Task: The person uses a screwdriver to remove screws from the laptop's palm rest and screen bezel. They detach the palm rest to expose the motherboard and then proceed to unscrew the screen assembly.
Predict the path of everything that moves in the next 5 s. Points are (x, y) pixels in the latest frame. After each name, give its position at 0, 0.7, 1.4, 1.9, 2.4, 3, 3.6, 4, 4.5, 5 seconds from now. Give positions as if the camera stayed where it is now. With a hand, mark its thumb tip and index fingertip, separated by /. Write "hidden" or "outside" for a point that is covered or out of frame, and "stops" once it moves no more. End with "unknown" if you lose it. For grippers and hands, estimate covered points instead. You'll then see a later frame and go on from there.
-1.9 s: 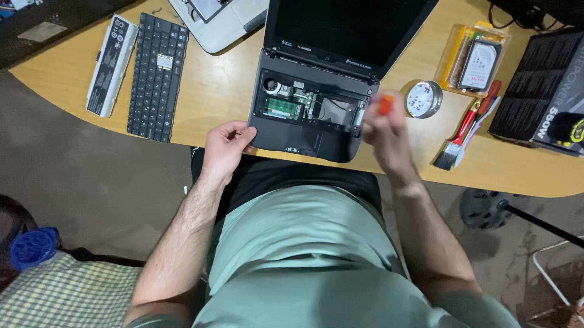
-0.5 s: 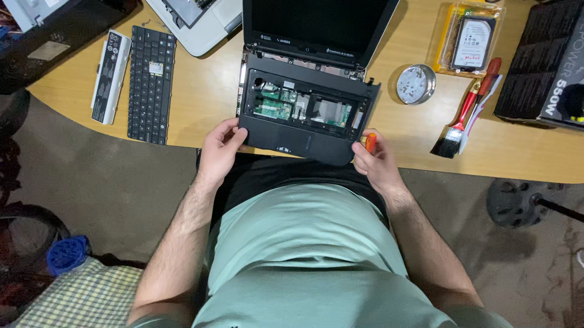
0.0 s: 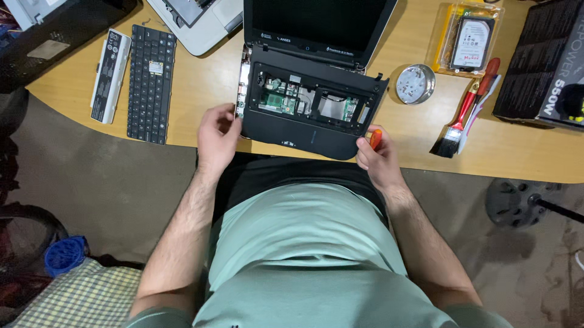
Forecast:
orange-handled screwdriver: (375, 139) (380, 137) (361, 128) (356, 141) (359, 140) (363, 138) (368, 134) (373, 133) (413, 157) (494, 139)
dark laptop palm rest cover: (310, 105) (314, 108) (285, 101) (290, 134) (284, 165) (288, 162) (300, 123) (305, 103) (369, 93) (507, 51)
left hand: (237, 120)/(231, 106) (248, 144)/(241, 129) (245, 149)/(236, 133) (236, 146)/(232, 140) (250, 151)/(237, 138) (254, 146)/(244, 132) (252, 148)/(245, 139) (271, 147)/(261, 131) (275, 147)/(273, 142) (266, 142)/(265, 142)
right hand: (360, 140)/(361, 131) (365, 138)/(367, 127) (345, 130)/(347, 121) (335, 145)/(345, 147) (328, 152)/(340, 148) (331, 151)/(347, 145) (342, 138)/(345, 133) (351, 135)/(358, 126) (386, 149)/(399, 146) (480, 121)/(492, 143)

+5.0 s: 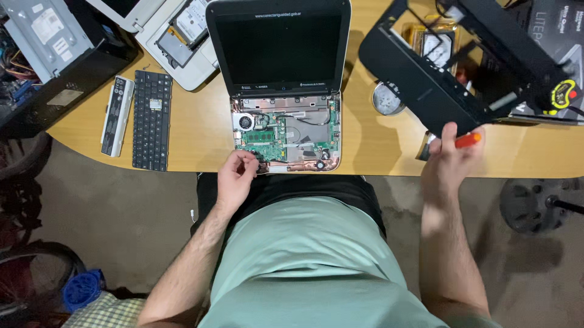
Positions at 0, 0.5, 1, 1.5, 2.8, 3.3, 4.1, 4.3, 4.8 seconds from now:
orange-handled screwdriver: (466, 140) (443, 89) (408, 74) (395, 63) (365, 123) (347, 144) (341, 137) (338, 132) (353, 146)
dark laptop palm rest cover: (461, 59) (411, 39) (376, 42) (367, 40) (333, 33) stops
open netbook with exposed motherboard: (285, 95) (285, 95) (285, 95) (285, 95) (285, 95) (280, 97) (269, 120) (269, 124) (281, 135)
left hand: (255, 162)/(254, 162) (257, 163)/(256, 160) (260, 165)/(258, 162) (261, 164)/(258, 165) (245, 161)/(240, 154) (232, 156)/(233, 146) (232, 183)/(227, 145) (227, 187)/(225, 148) (233, 191)/(236, 154)
right hand: (451, 125)/(465, 144) (425, 78)/(437, 83) (389, 71)/(393, 75) (378, 68)/(392, 58) (346, 132)/(356, 121) (333, 147)/(338, 133) (325, 147)/(327, 114) (327, 135)/(329, 107) (342, 149)/(341, 125)

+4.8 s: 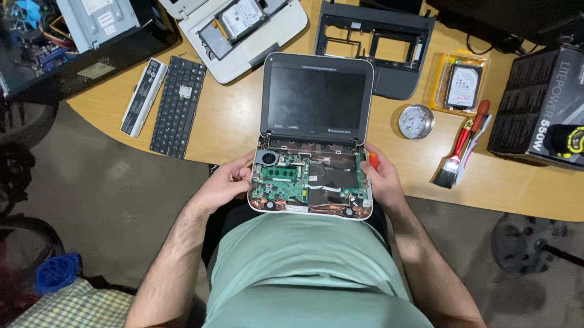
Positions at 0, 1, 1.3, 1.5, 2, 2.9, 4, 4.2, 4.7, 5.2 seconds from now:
orange-handled screwdriver: (373, 161) (331, 129) (303, 116) (291, 122) (287, 126) hidden hidden hidden (279, 132) (283, 132)
open netbook with exposed motherboard: (311, 139) (319, 148) (319, 147) (317, 148) (317, 148) (320, 146) stops
left hand: (249, 188)/(257, 152) (270, 141)/(264, 111) (276, 144)/(267, 111) (278, 143)/(268, 109) (277, 141)/(269, 109) (277, 139)/(269, 114) stops
right hand: (362, 162)/(364, 140) (327, 130)/(324, 130) (300, 125)/(303, 106) (288, 130)/(290, 115) (285, 133)/(287, 122) (274, 134)/(280, 130) (281, 134)/(280, 126) (271, 133)/(272, 123) (275, 135)/(270, 122) (279, 131)/(280, 122)

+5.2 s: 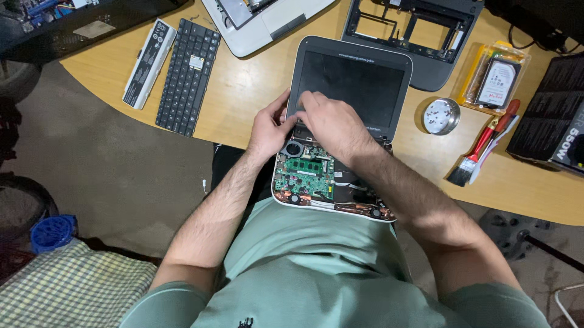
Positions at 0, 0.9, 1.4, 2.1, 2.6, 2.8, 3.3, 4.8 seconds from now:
orange-handled screwdriver: (307, 116) (314, 115) (313, 116) (312, 117) (324, 116) (325, 116) (333, 111) (456, 128)
left hand: (293, 119)/(287, 92) (293, 119)/(288, 90) (293, 119)/(287, 91) (294, 118)/(288, 90) (291, 118)/(291, 97) (302, 123)/(301, 109) (305, 118)/(303, 120) (288, 121)/(274, 85)
right hand: (303, 115)/(304, 105) (317, 120)/(308, 100) (309, 117)/(306, 101) (311, 120)/(308, 111) (322, 119)/(319, 111) (323, 119)/(319, 110) (342, 114)/(334, 103) (446, 124)/(449, 124)

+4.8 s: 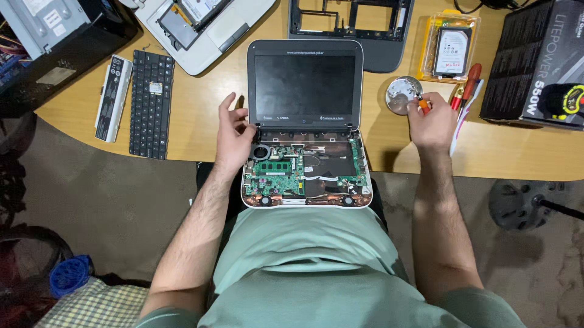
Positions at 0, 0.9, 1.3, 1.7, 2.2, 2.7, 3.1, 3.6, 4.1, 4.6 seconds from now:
orange-handled screwdriver: (423, 105) (353, 102) (345, 114) (330, 136) (308, 163) (331, 140) (334, 148) (339, 139) (343, 161) (337, 164)
open netbook with exposed motherboard: (306, 130) (290, 138) (285, 137) (273, 136) (263, 135) (264, 121) (259, 113) (253, 102) stops
left hand: (252, 129)/(232, 97) (241, 140)/(227, 102) (235, 126)/(230, 87) (228, 109)/(237, 67) (235, 91)/(265, 63) (265, 81)/(301, 61) (314, 166)/(314, 156) (310, 161)/(303, 161) (314, 162)/(311, 164) (313, 162)/(313, 164)
right hand: (413, 103)/(415, 102) (357, 108)/(355, 97) (345, 122)/(346, 112) (329, 143)/(330, 133) (309, 168)/(306, 159) (331, 145)/(330, 138) (333, 141)/(334, 133) (343, 143)/(332, 136) (335, 163)/(336, 159) (333, 164)/(336, 164)

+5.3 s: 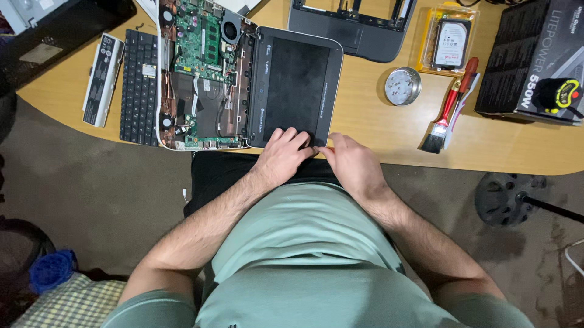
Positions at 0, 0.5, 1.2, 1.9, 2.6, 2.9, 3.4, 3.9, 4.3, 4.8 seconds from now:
orange-handled screwdriver: hidden hidden hidden (326, 150) (325, 149) (325, 148) (329, 148) (332, 148) (342, 147) (360, 137)
left hand: (310, 153)/(307, 155) (310, 151)/(307, 154) (311, 153)/(307, 156) (310, 153)/(308, 156) (316, 151)/(309, 153) (316, 151)/(320, 137) (322, 150)/(318, 135) (323, 149)/(321, 134) (325, 146)/(324, 137) (331, 142)/(319, 138)
right hand: (325, 149)/(332, 139) (316, 157)/(317, 154) (324, 154)/(324, 149) (326, 153)/(324, 143) (329, 155)/(320, 134) (326, 152)/(321, 139) (326, 147)/(324, 137) (329, 151)/(326, 137) (337, 150)/(337, 135) (363, 141)/(354, 143)

